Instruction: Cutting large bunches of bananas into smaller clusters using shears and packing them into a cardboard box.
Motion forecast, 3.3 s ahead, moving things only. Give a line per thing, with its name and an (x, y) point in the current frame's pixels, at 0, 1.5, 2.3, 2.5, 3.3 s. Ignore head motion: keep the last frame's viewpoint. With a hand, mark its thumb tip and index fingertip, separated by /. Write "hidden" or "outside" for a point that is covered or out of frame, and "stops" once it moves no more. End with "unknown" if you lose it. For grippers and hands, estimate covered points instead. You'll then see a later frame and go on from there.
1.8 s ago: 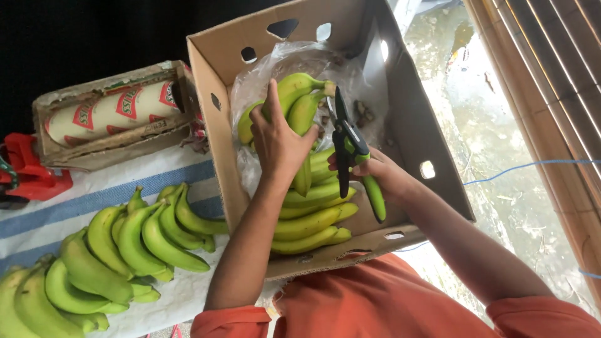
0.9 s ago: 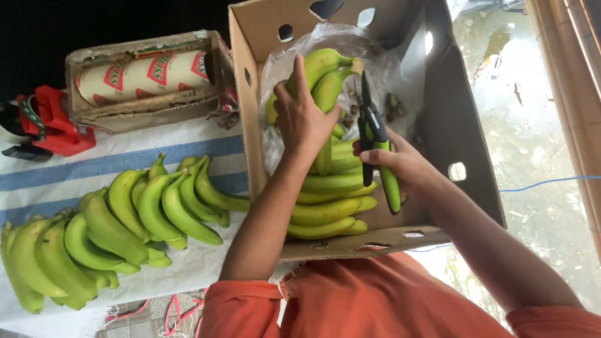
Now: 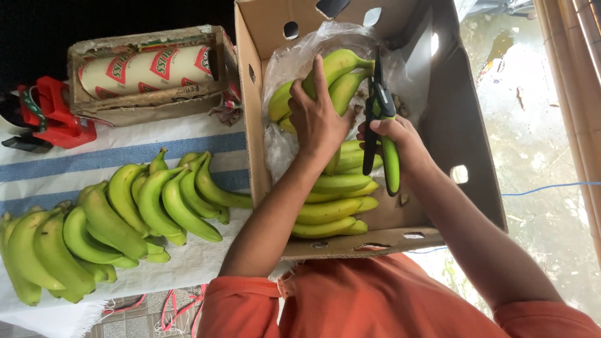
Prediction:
black and green pruning shears: (381, 113) (383, 114) (400, 107) (400, 105) (418, 115)
small green banana cluster: (340, 83) (326, 132) (329, 128) (331, 125) (325, 87)
left hand: (353, 106)/(315, 58) (339, 129)/(359, 98) (339, 126)/(361, 93) (341, 123)/(361, 88) (312, 63)/(329, 70)
right hand: (376, 126)/(366, 125) (371, 154)/(396, 90) (381, 145)/(396, 93) (378, 147)/(397, 90) (443, 96)/(407, 101)

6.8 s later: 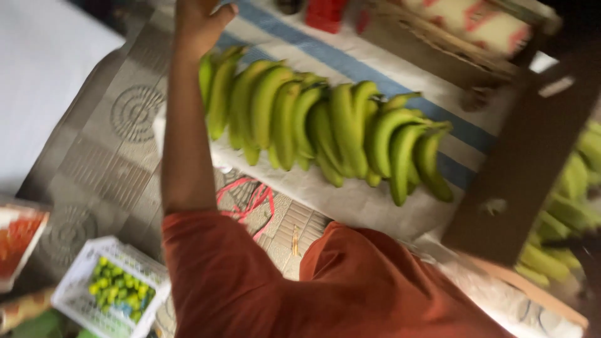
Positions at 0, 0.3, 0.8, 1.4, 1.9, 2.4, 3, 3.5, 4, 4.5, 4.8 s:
green banana bunch with sticker: (590, 150) (590, 150) (590, 150) (590, 150) (557, 155) (545, 154) (592, 159) outside outside (584, 145) (596, 146)
left hand: (237, 6)/outside (335, 3)/outside (547, 118)/(522, 121) outside (549, 126)/(545, 124) (532, 130)/(543, 112) (593, 156)/(578, 111) outside outside outside outside
right hand: outside outside outside/(593, 227) outside outside outside outside outside outside outside outside

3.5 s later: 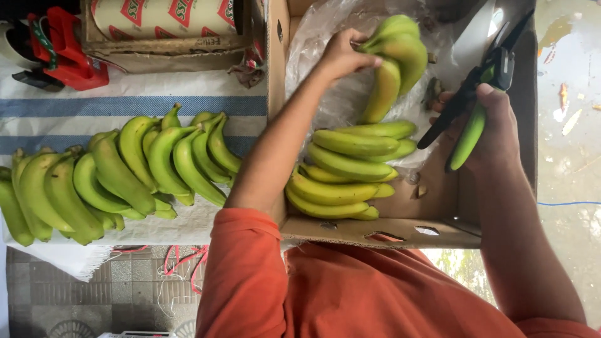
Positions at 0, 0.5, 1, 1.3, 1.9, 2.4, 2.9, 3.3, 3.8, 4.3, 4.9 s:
black and green pruning shears: (486, 84) (495, 84) (500, 85) (495, 91) (465, 97) (455, 102) (456, 102) (452, 106) (417, 138) (391, 147) (394, 148)
green banana bunch with sticker: (393, 64) (393, 36) (349, 64) (359, 59) (361, 67) stops
yellow-green banana cluster: (355, 161) (355, 161) (355, 161) (355, 161) (355, 161) (352, 154) (361, 149) (362, 148) (347, 139) stops
green banana pair with sticker: (362, 139) (362, 139) (362, 139) (362, 139) (362, 139) (366, 132) (381, 126) (390, 141) (371, 129) (359, 126) (363, 130)
left hand: (380, 61)/(367, 41) (398, 11)/(376, 6) (390, 52)/(381, 38) (393, 68)/(399, 43) (345, 92)/(329, 102) (340, 116)/(321, 115) (354, 122)/(339, 110) (360, 121)/(358, 106) (356, 109)/(355, 98) (351, 111)/(351, 93) (354, 116)/(357, 104)
right hand: (483, 90)/(452, 93) (493, 89)/(466, 91) (495, 92)/(459, 93) (492, 92)/(456, 95) (462, 94)/(451, 98) (452, 94)/(446, 102) (452, 95)/(445, 102) (449, 99)/(441, 101) (448, 158)/(387, 134) (412, 148)/(365, 162) (415, 148)/(367, 164)

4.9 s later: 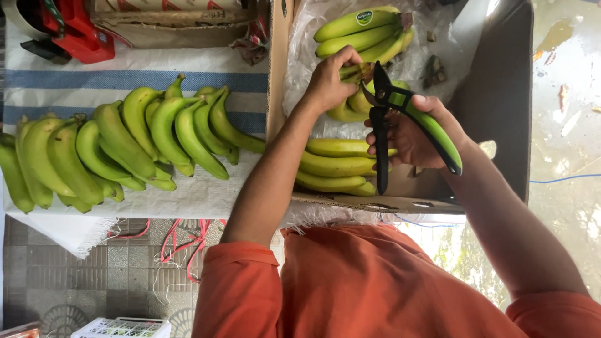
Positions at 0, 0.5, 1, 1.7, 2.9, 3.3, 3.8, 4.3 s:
yellow-green banana cluster: (347, 103) (345, 104) (347, 104) (350, 103) (355, 103) stops
green banana pair with sticker: (364, 100) (363, 98) (366, 98) (369, 98) (396, 89) stops
left hand: (356, 86)/(359, 71) (355, 85)/(357, 70) (355, 86)/(360, 73) (356, 92)/(362, 74) (353, 110)/(358, 74) stops
right hand: (414, 102)/(367, 125) (413, 104)/(368, 128) (412, 102)/(370, 125) (408, 106)/(370, 125) (401, 105)/(373, 125) (413, 92)/(384, 121) (410, 94)/(387, 121) (405, 114)/(385, 131)

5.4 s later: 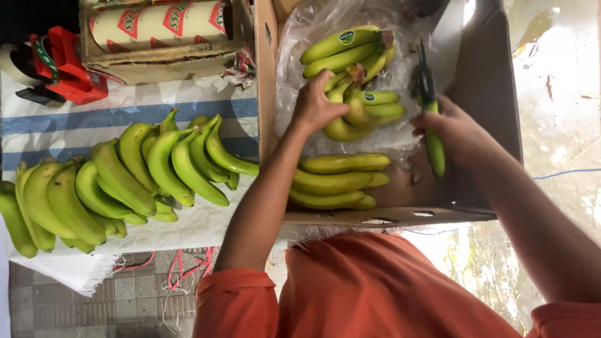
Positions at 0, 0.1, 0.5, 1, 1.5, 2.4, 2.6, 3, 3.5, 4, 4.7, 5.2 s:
black and green pruning shears: (428, 101) (426, 98) (408, 108) (420, 113) (420, 113) (420, 113) (420, 113) (416, 109) (434, 112) (378, 87) (364, 92) (371, 70)
yellow-green banana cluster: (341, 116) (339, 118) (337, 126) (346, 125) (341, 135) (345, 133) (345, 123) (335, 106) (331, 88) (328, 107) (353, 108) (362, 98)
green banana pair with sticker: (376, 105) (376, 105) (380, 109) (386, 113) (422, 86) (429, 82) (411, 83) (400, 81) stops
left hand: (350, 110)/(337, 83) (343, 111)/(334, 82) (342, 114)/(338, 84) (361, 121)/(348, 99) (364, 119)/(353, 109) (342, 122)/(348, 104) (339, 118)/(349, 98) (328, 91)/(334, 64) (280, 58)/(279, 48) (306, 58)/(317, 62) (330, 74)/(339, 76) (351, 76)/(353, 70)
right hand: (411, 121)/(417, 107) (403, 109)/(426, 102) (392, 113)/(419, 80) (364, 105)/(362, 92) (361, 106)/(356, 88) (384, 104)/(381, 89) (382, 111)/(386, 79) (403, 121)/(427, 99) (460, 116)/(466, 122) (393, 88)/(382, 100) (357, 108)/(354, 96) (376, 85)/(377, 73)

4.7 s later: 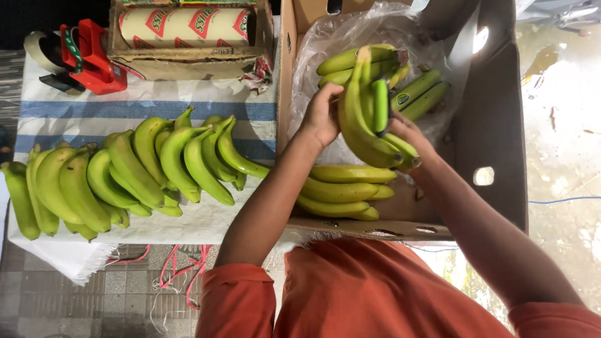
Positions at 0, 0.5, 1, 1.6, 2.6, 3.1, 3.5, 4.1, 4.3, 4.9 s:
black and green pruning shears: (382, 105) (391, 84) (463, 75) (458, 74) (410, 98) (408, 103) (404, 101) (400, 103) stops
yellow-green banana cluster: (366, 120) (377, 111) (355, 96) (346, 91) (333, 84) (337, 88) (336, 88) (338, 96) stops
left hand: (347, 86)/(355, 89) (369, 89)/(370, 84) (334, 81)/(355, 81) (327, 72)/(347, 73) (305, 62)/(339, 80) (312, 62)/(343, 83) (317, 66)/(343, 85) (322, 71)/(342, 89) stops
right hand: (372, 120)/(369, 108) (392, 99)/(394, 89) (519, 79)/(433, 67) (493, 91)/(407, 79) (399, 125)/(401, 103) (395, 122)/(400, 96) (399, 122)/(395, 102) (401, 120)/(390, 109) (400, 120)/(389, 109) (387, 113)/(393, 112)

